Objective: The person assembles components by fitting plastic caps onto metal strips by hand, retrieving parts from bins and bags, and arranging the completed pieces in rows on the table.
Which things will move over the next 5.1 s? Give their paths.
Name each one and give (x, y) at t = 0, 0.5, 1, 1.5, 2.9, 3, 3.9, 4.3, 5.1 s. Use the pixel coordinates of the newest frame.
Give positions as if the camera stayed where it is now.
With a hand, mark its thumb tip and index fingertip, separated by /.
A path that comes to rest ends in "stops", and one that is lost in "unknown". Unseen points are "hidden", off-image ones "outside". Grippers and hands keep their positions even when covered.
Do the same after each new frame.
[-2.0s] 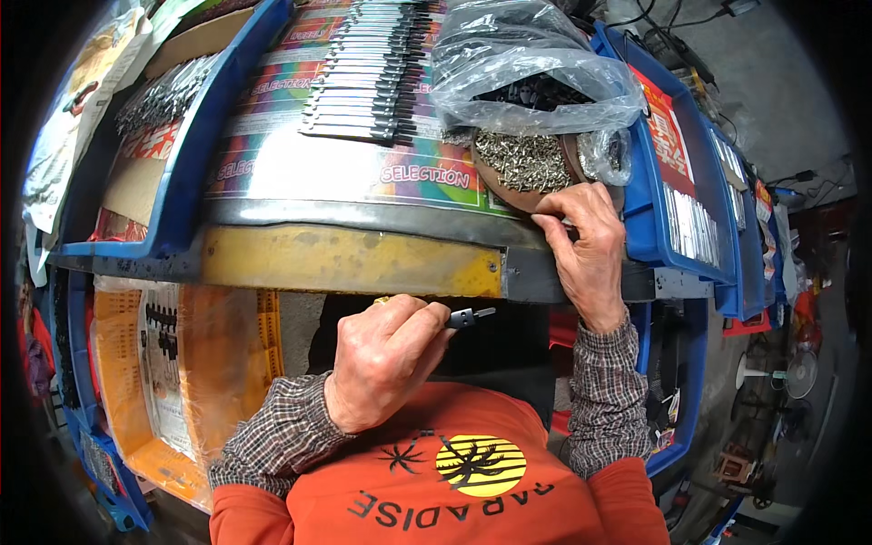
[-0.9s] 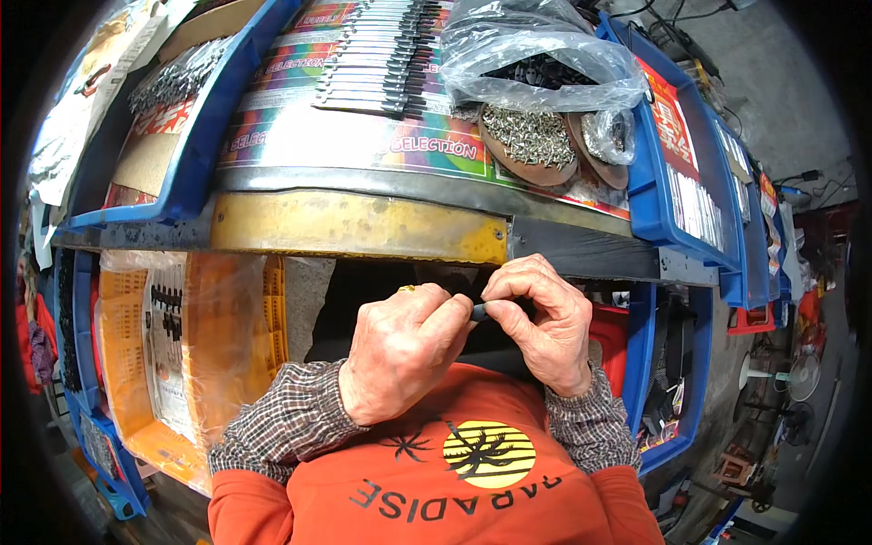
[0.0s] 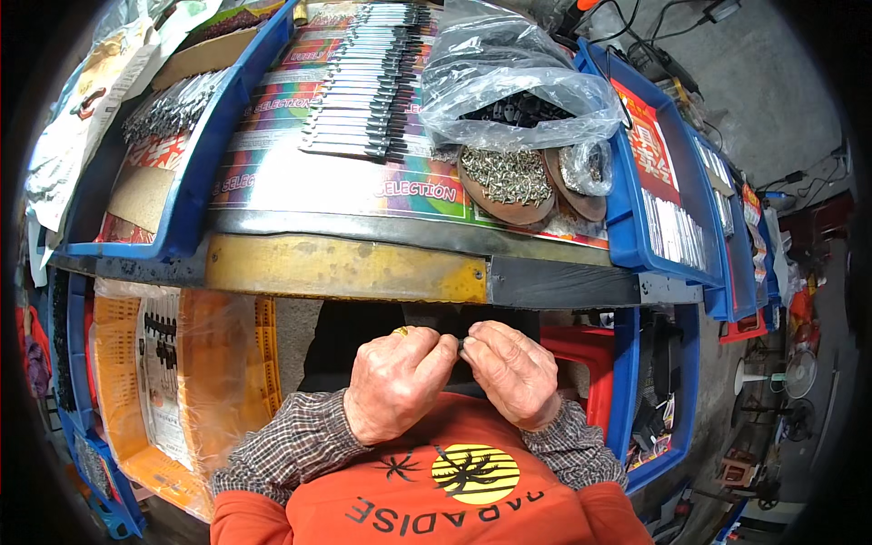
metal strip assembly with black cap: (461, 346) (472, 345) (483, 316) (445, 309) (459, 341) (460, 341) (458, 334) (465, 336) (450, 298)
left hand: (443, 357)/(450, 342) (454, 364)/(462, 338) (458, 331)/(463, 311) (422, 324)/(429, 306) (445, 355)/(444, 343) (446, 355)/(445, 343) unknown
right hand: (468, 354)/(470, 342) (478, 340)/(472, 336) (502, 286)/(503, 273) (518, 232)/(530, 200) (473, 340)/(481, 332) (472, 341)/(480, 333) (465, 345)/(470, 333) (476, 337)/(479, 316) (492, 308)/(503, 275)

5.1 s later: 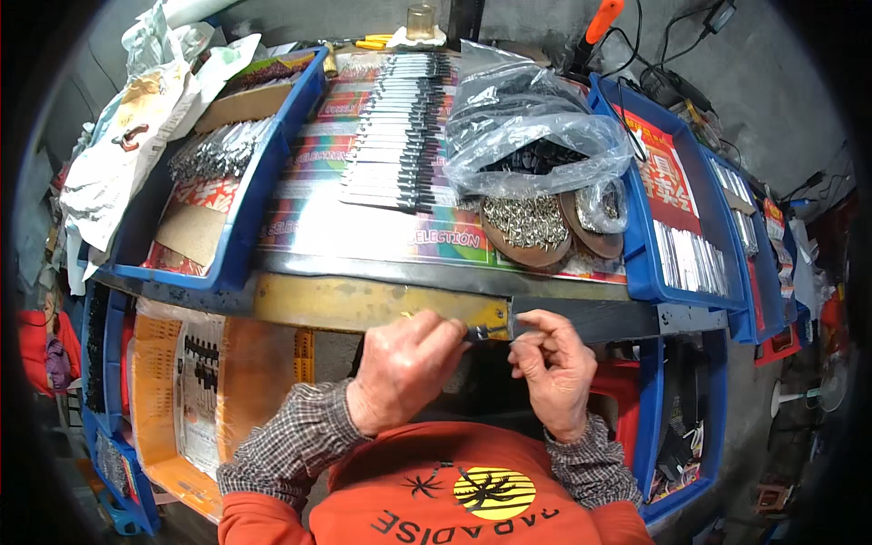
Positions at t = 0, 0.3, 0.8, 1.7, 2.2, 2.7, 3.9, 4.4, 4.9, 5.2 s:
metal strip assembly with black cap: (473, 334) (421, 203) (418, 93) (425, 77) hidden hidden hidden hidden hidden hidden
left hand: (455, 345)/(457, 333) (409, 211)/(407, 204) (395, 102)/(405, 89) (416, 75)/(425, 70) (400, 76)/(410, 71) (297, 111)/(297, 106) (231, 246)/(223, 239) (223, 212)/(220, 210) (210, 177)/(209, 175) (211, 175)/(214, 159)
right hand: (510, 343)/(520, 314) (531, 304)/(533, 292) (524, 315)/(527, 300) (516, 318)/(525, 303) (510, 329)/(516, 316) (520, 340)/(524, 334) (538, 341)/(536, 338) (603, 313)/(608, 311) (693, 244)/(692, 235) (679, 233)/(679, 218)

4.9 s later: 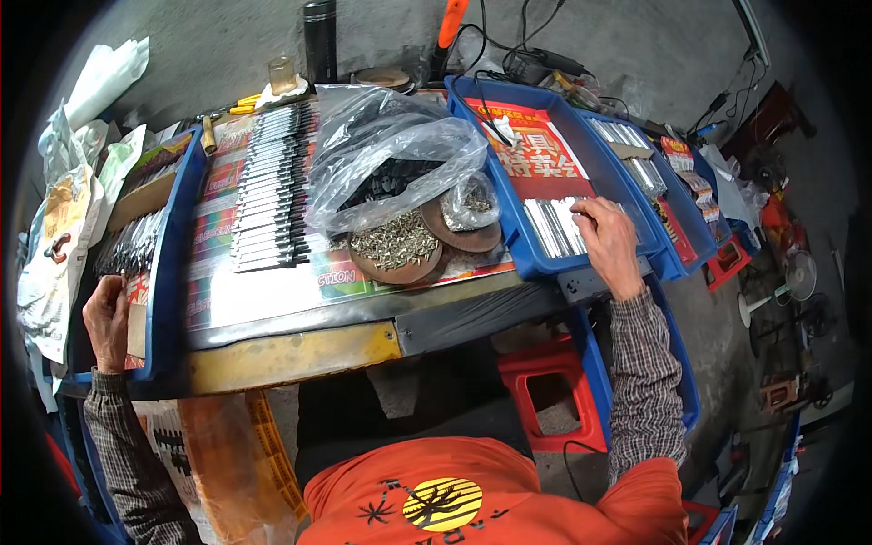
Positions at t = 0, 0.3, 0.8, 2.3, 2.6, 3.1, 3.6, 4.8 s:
metal strip with narrow tip: hidden hidden hidden (366, 414) (370, 411) (376, 404) (376, 399) (359, 375)
flat silver metal strip: hidden (567, 213) (566, 208) (385, 409) (381, 408) (382, 401) (382, 395) (364, 371)
left hand: (121, 288)/(120, 286) (119, 289)/(117, 274) (191, 310)/(194, 297) (372, 405)/(369, 398) (375, 406)/(372, 403) (377, 410)/(375, 406) (374, 405)/(378, 400) (364, 382)/(354, 369)
right hand: (578, 215)/(575, 206) (563, 208)/(560, 194) (560, 205)/(560, 188) (379, 421)/(366, 375) (376, 421)/(362, 373) (378, 423)/(362, 372) (377, 418)/(362, 369) (370, 364)/(368, 351)

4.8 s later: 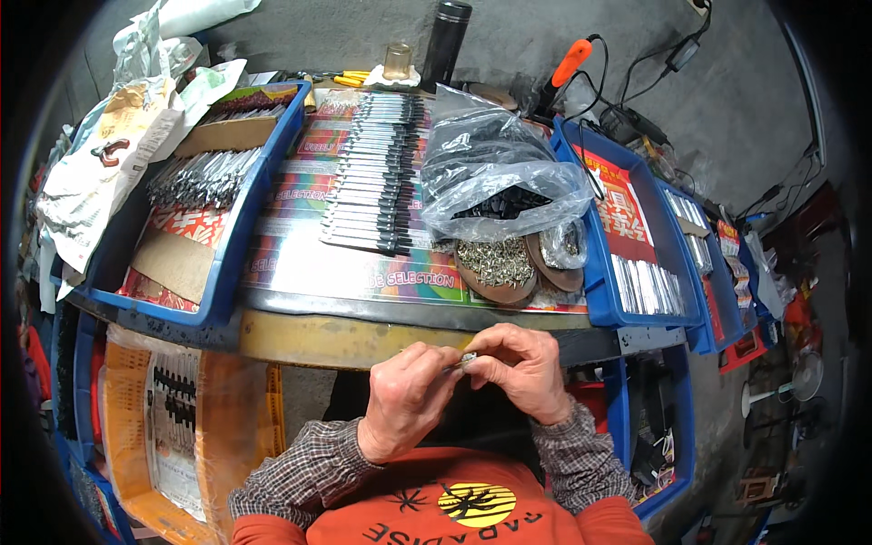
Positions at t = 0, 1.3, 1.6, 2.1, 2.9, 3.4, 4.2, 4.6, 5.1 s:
metal strip with narrow tip: (455, 365) (420, 347) (416, 351) (411, 361) (418, 369) (446, 395) (456, 415) (452, 429) (450, 441)
black plastic cap: hidden hidden hidden hidden (504, 229) (468, 381) (463, 412) (459, 425) (457, 438)
left hand: (456, 373)/(456, 358) (416, 355)/(416, 342) (414, 359)/(414, 347) (408, 368)/(409, 356) (412, 378)/(412, 365) (436, 402)/(440, 389) (447, 421)/(451, 409) (441, 437)/(445, 423) (444, 446)/(444, 433)
right hand: (470, 356)/(470, 345) (490, 182)/(494, 182) (491, 181)/(496, 183) (499, 200)/(499, 190) (500, 236)/(507, 221) (473, 382)/(468, 366) (464, 407)/(459, 401) (460, 432)/(454, 417) (458, 442)/(453, 431)

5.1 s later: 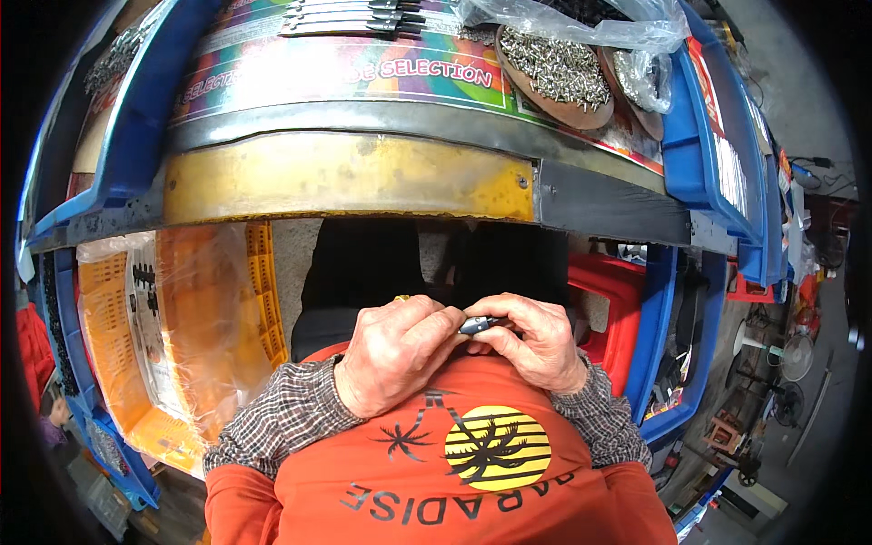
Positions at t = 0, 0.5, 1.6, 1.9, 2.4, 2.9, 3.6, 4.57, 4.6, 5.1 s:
metal strip with narrow tip: (466, 327) (468, 331) (475, 308) (485, 282) (453, 239) (465, 247) (475, 274) (475, 275) (475, 276) (479, 238)
black plastic cap: (477, 324) (479, 330) (487, 307) (497, 281) (467, 237) (478, 244) (488, 273) (492, 248) (492, 247) (494, 235)
left hand: (456, 333)/(459, 317) (458, 338)/(462, 323) (460, 319)/(468, 302) (467, 297)/(475, 274) (436, 254)/(444, 231) (443, 268)/(448, 244) (459, 291)/(461, 269) (456, 290)/(461, 270) (456, 289)/(463, 268) (454, 257)/(461, 234)
right hand: (478, 330)/(472, 311) (479, 333)/(473, 315) (484, 318)/(482, 296) (551, 256)/(562, 223) (577, 126)/(599, 91) (576, 128)/(586, 113) (505, 261)/(519, 249) (489, 281)/(493, 267) (491, 283)/(494, 268) (587, 133)/(606, 107)

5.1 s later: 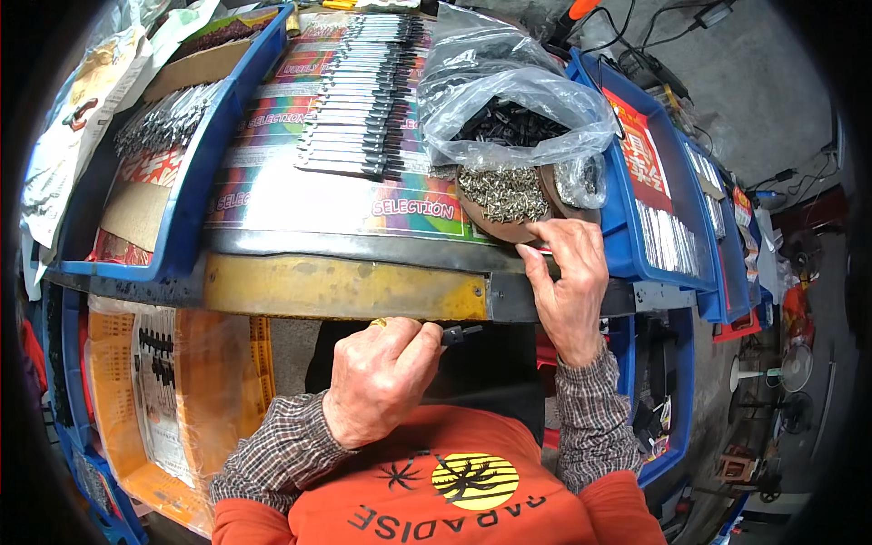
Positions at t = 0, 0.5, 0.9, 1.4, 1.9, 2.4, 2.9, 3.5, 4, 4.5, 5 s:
metal strip with narrow tip: (446, 337) (436, 335) (433, 340) (434, 344) (437, 350) (439, 349) (437, 347) (368, 135) (382, 43) (393, 35) hidden
black plastic cap: (455, 334) (444, 333) (442, 337) (442, 341) (444, 348) (446, 349) (440, 346) (376, 135) hidden hidden hidden
left hand: (430, 350)/(432, 335) (419, 348)/(426, 330) (417, 351)/(421, 335) (424, 357)/(421, 343) (430, 363)/(424, 351) (430, 362)/(423, 356) (419, 362)/(424, 346) (360, 146)/(358, 131) (369, 48)/(373, 40) (383, 37)/(394, 30) (376, 42)/(386, 34)
right hand: (523, 251)/(533, 231) (507, 246)/(525, 222) (506, 244)/(514, 235) (513, 247)/(514, 239) (456, 346)/(463, 338) (454, 349)/(461, 341) (451, 369)/(445, 350) (503, 284)/(511, 267) (499, 290)/(505, 269) (496, 293)/(502, 267) (497, 309)/(500, 292)

